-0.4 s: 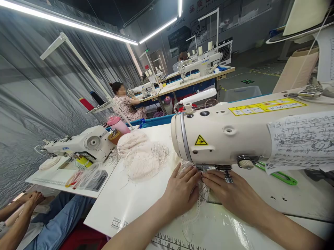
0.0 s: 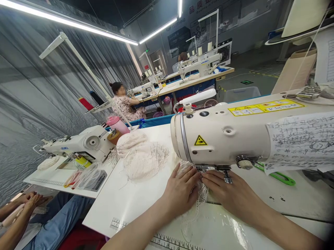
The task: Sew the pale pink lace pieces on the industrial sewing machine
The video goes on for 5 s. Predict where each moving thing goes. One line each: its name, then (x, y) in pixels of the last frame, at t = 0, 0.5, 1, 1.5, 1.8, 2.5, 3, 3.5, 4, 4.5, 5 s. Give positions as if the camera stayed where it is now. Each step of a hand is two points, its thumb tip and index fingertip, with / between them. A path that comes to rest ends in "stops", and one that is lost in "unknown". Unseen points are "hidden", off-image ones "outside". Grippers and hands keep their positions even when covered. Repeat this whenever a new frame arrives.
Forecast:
pale pink lace piece: (199, 194) (199, 194) (199, 195) (201, 191) (192, 181) (194, 184) (193, 176) (197, 191) (196, 190) (200, 191) (200, 191)
right hand: (219, 182)/(204, 177) (219, 182)/(203, 178) (218, 182)/(203, 178) (221, 184)/(204, 179) (217, 186)/(204, 187) (208, 183)/(206, 188) unknown

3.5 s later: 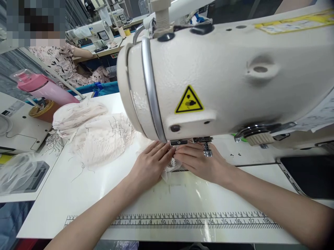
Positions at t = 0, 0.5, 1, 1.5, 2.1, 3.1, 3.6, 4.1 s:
pale pink lace piece: (170, 162) (169, 162) (173, 162) (173, 162) (165, 159) (171, 159) (168, 154) (164, 146)
left hand: (162, 160)/(175, 149) (161, 160)/(176, 147) (163, 161)/(175, 146) (162, 161)/(177, 150) (158, 160)/(171, 148) (167, 160)/(172, 146) stops

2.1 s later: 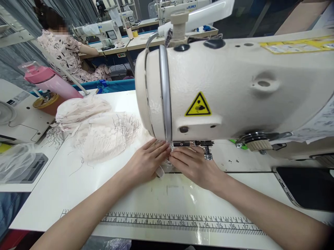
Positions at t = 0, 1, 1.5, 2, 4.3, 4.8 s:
pale pink lace piece: (165, 160) (171, 160) (168, 155) (165, 147) (163, 150) (163, 149)
left hand: (158, 160)/(171, 150) (167, 161)/(173, 148) (169, 161)/(175, 148) (167, 160)/(175, 156) (167, 164)/(166, 165) (167, 163)/(166, 164)
right hand: (180, 157)/(172, 159) (188, 153)/(179, 154) (187, 153)/(181, 152) unknown

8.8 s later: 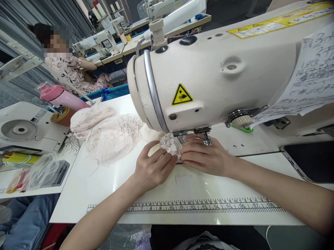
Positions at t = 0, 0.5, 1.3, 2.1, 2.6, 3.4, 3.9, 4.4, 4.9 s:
pale pink lace piece: (167, 143) (168, 141) (171, 150) (172, 149) (172, 146) (172, 145) (167, 140) (165, 139) (160, 137)
left hand: (174, 156)/(175, 159) (173, 158)/(177, 159) (172, 161)/(180, 143) (172, 159)/(179, 141) (172, 157)/(179, 141) (176, 157)/(182, 144) (171, 150)/(173, 149) (169, 149)/(174, 143) (176, 154)/(177, 141)

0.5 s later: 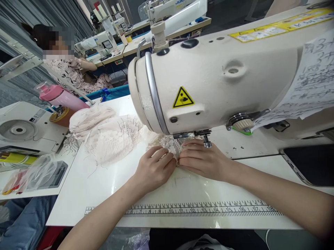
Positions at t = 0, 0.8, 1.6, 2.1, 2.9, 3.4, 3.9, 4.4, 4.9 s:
pale pink lace piece: (168, 143) (171, 152) (171, 150) (172, 148) (172, 146) (167, 142) (165, 140) (160, 139) (161, 138)
left hand: (173, 160)/(176, 161) (172, 163)/(180, 145) (172, 161)/(179, 143) (172, 159)/(179, 143) (176, 159)/(181, 146) (171, 152)/(173, 151) (168, 151)/(173, 145) (175, 155)/(177, 142) (176, 154)/(177, 141)
right hand: (182, 159)/(182, 163) (180, 161)/(178, 166) (183, 158)/(181, 165) (186, 151)/(186, 157) unknown

